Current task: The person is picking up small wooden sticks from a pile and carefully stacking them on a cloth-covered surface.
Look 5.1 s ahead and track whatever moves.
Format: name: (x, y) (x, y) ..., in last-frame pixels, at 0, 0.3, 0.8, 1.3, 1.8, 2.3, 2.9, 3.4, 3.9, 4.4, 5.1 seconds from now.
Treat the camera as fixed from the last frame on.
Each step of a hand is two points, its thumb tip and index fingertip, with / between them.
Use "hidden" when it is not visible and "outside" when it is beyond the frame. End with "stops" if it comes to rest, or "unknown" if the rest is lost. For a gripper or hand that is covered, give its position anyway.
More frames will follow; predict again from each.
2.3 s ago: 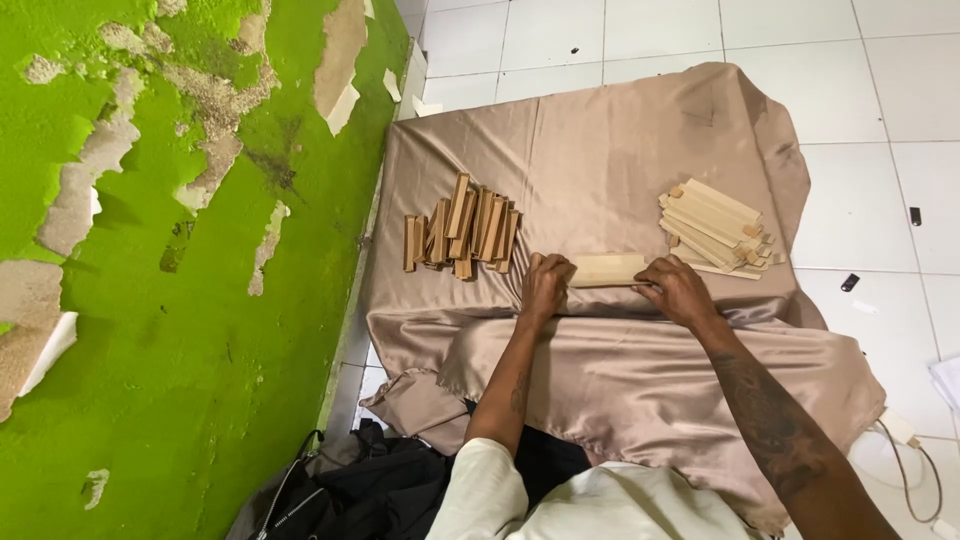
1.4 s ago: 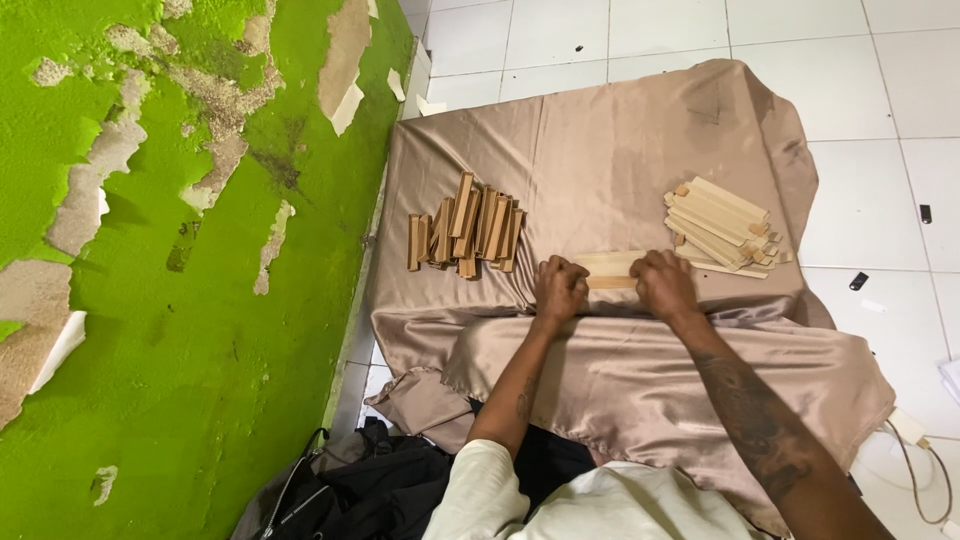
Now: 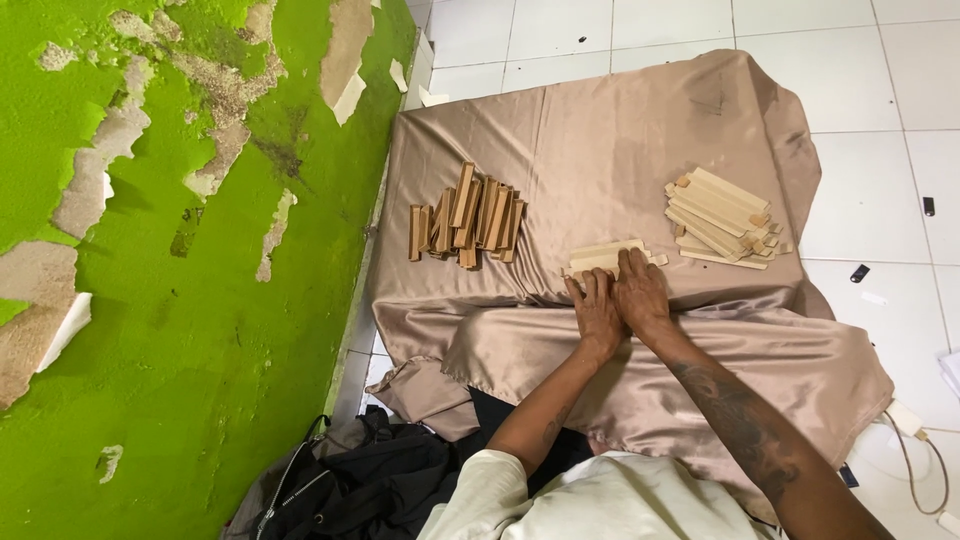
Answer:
left hand: (615, 304)/(608, 278) (619, 302)/(611, 277) (612, 294)/(609, 270) (612, 309)/(605, 292) (599, 304)/(582, 286) (606, 308)/(588, 284) (578, 289)/(578, 271) (583, 272)/(579, 260) (582, 265)/(572, 277) stops
right hand: (620, 288)/(624, 277) (620, 283)/(624, 283) (624, 289)/(624, 284) (617, 302)/(616, 299) (612, 302)/(625, 301) (618, 298)/(627, 297) (633, 293)/(627, 280) (631, 279)/(632, 270) (631, 268)/(641, 269) (630, 278)/(634, 274) (629, 276)/(633, 273)

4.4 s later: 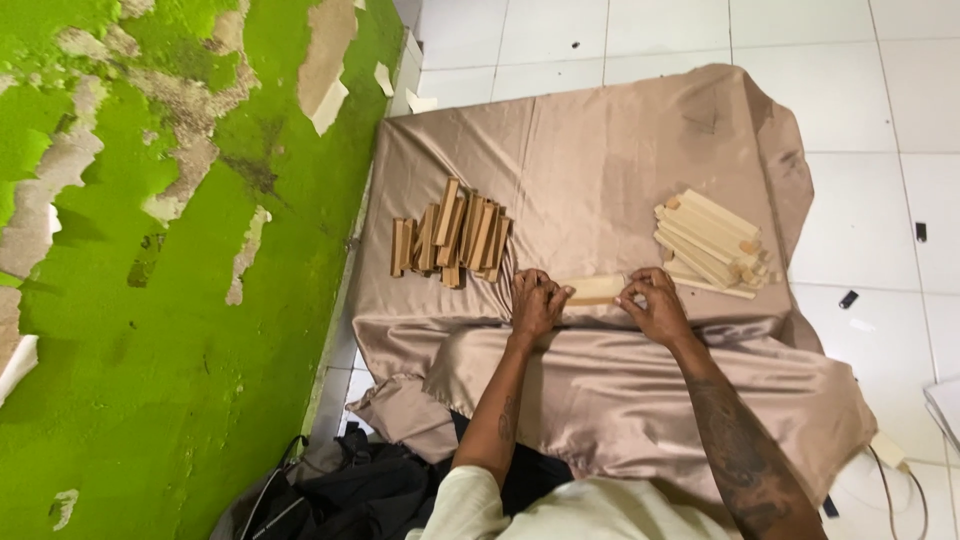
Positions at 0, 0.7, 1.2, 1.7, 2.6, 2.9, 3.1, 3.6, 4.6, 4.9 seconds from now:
flat tan cardboard box blank: (594, 289) (593, 289) (593, 288) (595, 287) (596, 292) (597, 287) (604, 277) (604, 277) (601, 267) (594, 268)
left hand: (571, 289)/(556, 299) (570, 288)/(555, 299) (571, 286)/(554, 298) (570, 287)/(555, 298) (569, 289)/(553, 301) (592, 295)/(565, 294) (592, 283)/(576, 282) (593, 282)/(573, 284) (590, 279)/(571, 274) (578, 270)/(557, 257)
right hand: (619, 303)/(623, 299) (618, 302)/(622, 298) (618, 299)/(622, 296) (620, 299)/(625, 294) (619, 302)/(623, 298) (622, 294)/(623, 291) (621, 286)/(621, 281) (624, 286)/(620, 281) (626, 286)/(625, 284) (617, 298)/(616, 293)

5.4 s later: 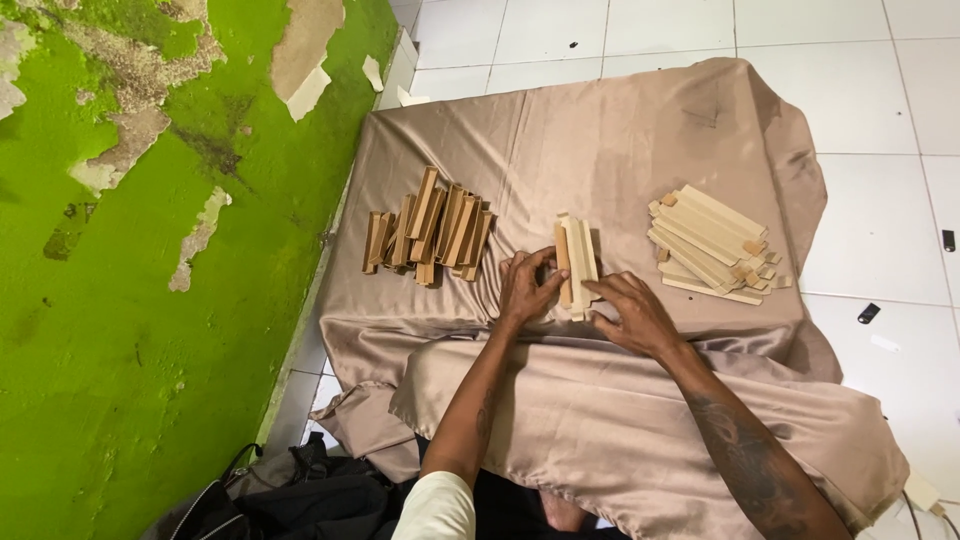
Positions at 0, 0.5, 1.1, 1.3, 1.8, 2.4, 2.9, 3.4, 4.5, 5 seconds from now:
flat tan cardboard box blank: (576, 266) (584, 286) (586, 283) (584, 280) (585, 282) (569, 286) stops
left hand: (566, 276)/(557, 252) (561, 279)/(576, 272) (564, 293)/(562, 274) (566, 292)/(561, 271) (568, 294)/(559, 277) (404, 525)/(409, 527) (389, 521)/(406, 504) (349, 483)/(354, 525) unknown
right hand: (593, 316)/(584, 286) (599, 303)/(595, 284) (598, 300)/(601, 287) (599, 297)/(600, 285) (594, 300)/(604, 279) stops

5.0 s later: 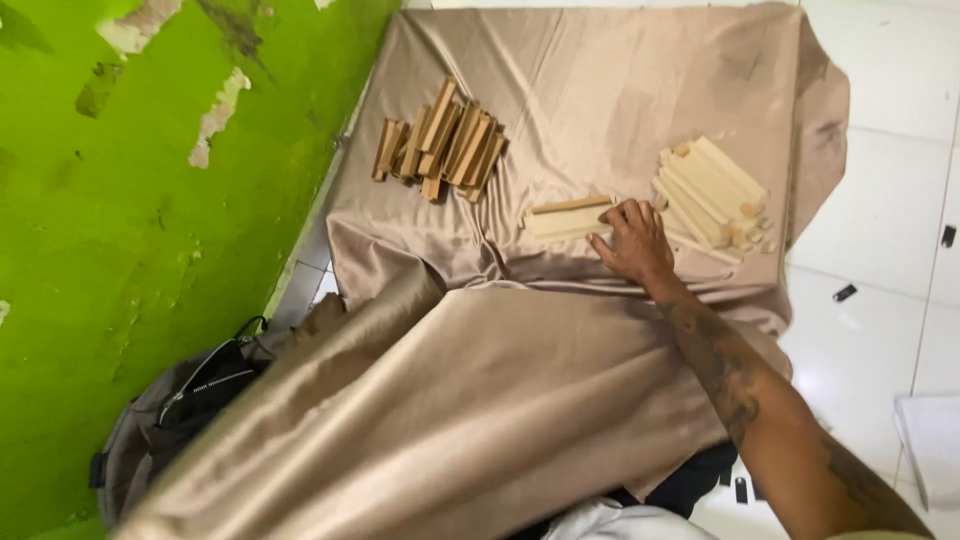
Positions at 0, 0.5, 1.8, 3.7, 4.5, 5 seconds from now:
flat tan cardboard box blank: (571, 219) (570, 218) (578, 212) (581, 204) stops
right hand: (590, 237)/(604, 218) (587, 237)/(602, 218) (602, 218)/(602, 209) (911, 354)/(930, 333) (596, 214)/(592, 207) (590, 219)/(591, 212)

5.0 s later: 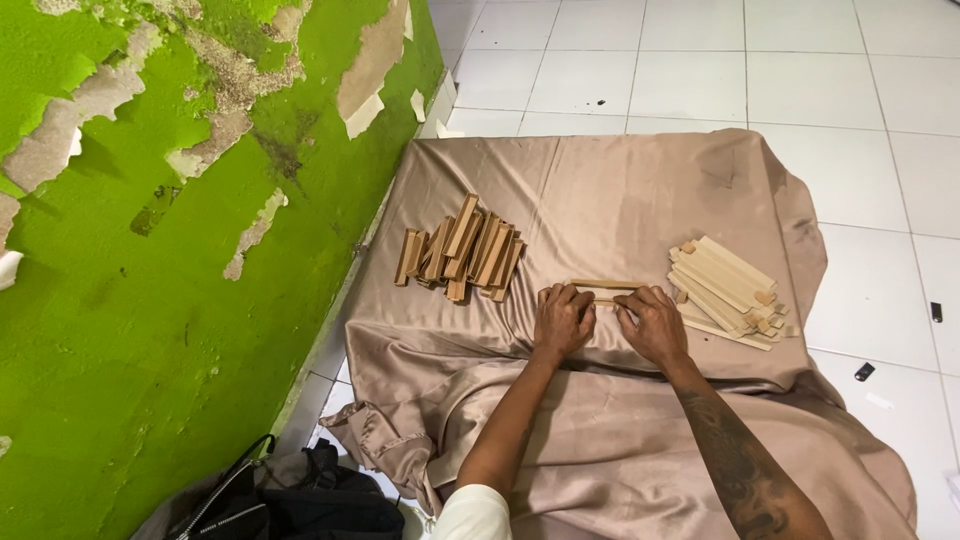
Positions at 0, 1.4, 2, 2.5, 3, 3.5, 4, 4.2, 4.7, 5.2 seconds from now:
left hand: (592, 307)/(592, 299) (587, 295)/(584, 298) (585, 297)/(586, 295) (589, 300)/(587, 295) (592, 293)/(585, 290) (586, 300)/(580, 284) (591, 306)/(587, 290) (589, 305)/(591, 300) (593, 309)/(588, 310) (590, 306)/(590, 300)
right hand: (618, 310)/(617, 303) (623, 299)/(625, 299) (626, 297)/(630, 297) (626, 297)/(630, 293) (630, 297)/(631, 292) (633, 300)/(637, 288) (631, 304)/(633, 291) (633, 304)/(626, 297) (625, 309)/(628, 307) (607, 314)/(608, 298)

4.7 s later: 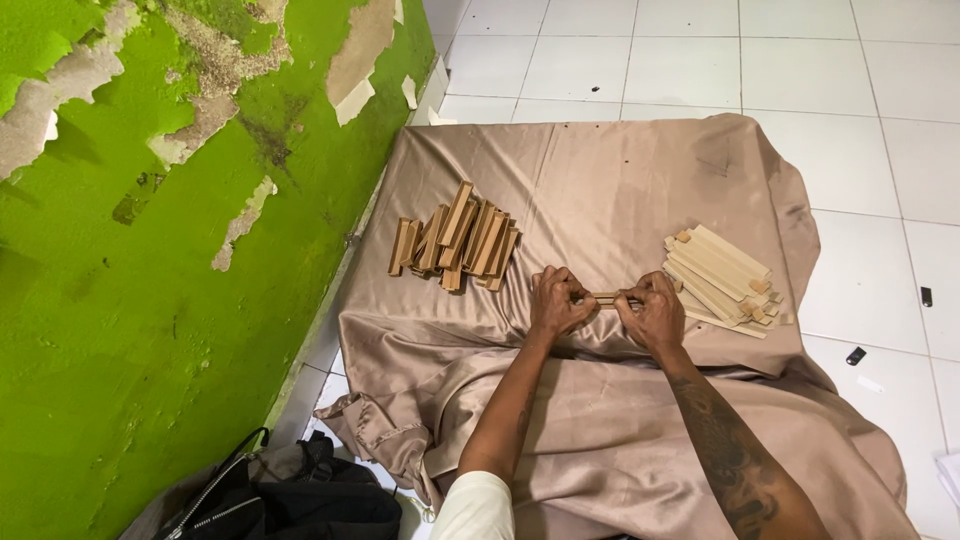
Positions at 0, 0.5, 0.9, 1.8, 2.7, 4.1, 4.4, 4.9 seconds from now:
flat tan cardboard box blank: (605, 297) (598, 291) (593, 272) (591, 281) (595, 276) (601, 308) stops
left hand: (587, 298)/(582, 298) (584, 294)/(583, 289) (577, 290)/(587, 275) (583, 293)/(591, 290) (589, 304)/(590, 281) (590, 294)/(585, 268) (590, 295)/(583, 279) (593, 298)/(584, 264)
right hand: (619, 297)/(622, 295) (601, 302)/(602, 286) (595, 304)/(592, 295) (611, 303)/(598, 293) (601, 309)/(599, 291) (607, 294)/(603, 275) stops

